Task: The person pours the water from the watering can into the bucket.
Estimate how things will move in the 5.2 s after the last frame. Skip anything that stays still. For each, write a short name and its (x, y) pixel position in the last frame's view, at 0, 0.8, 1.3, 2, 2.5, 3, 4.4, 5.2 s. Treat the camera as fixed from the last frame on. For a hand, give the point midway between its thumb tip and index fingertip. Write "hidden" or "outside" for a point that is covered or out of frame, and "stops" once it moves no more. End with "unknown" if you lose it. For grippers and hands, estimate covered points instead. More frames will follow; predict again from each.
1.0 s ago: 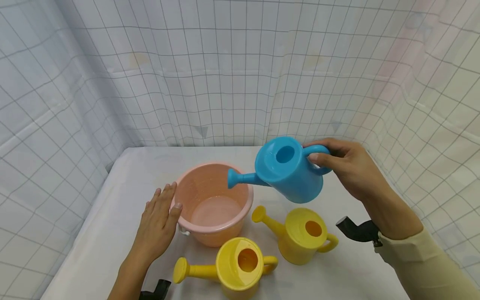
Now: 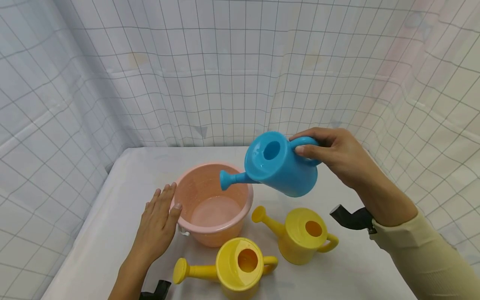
right hand: (285, 145) (281, 143) (280, 141) (280, 139) stops

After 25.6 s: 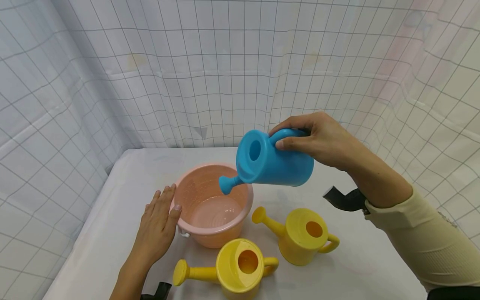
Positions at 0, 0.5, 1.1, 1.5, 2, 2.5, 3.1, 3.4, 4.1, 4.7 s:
blue watering can: (274, 159) (277, 157) (285, 157) (290, 157) (297, 158) (301, 163) (303, 168) (304, 170) (304, 175) (303, 179)
right hand: (266, 140) (272, 138) (285, 137) (293, 138) (305, 139) (313, 148) (317, 156) (318, 158) (317, 165) (316, 171)

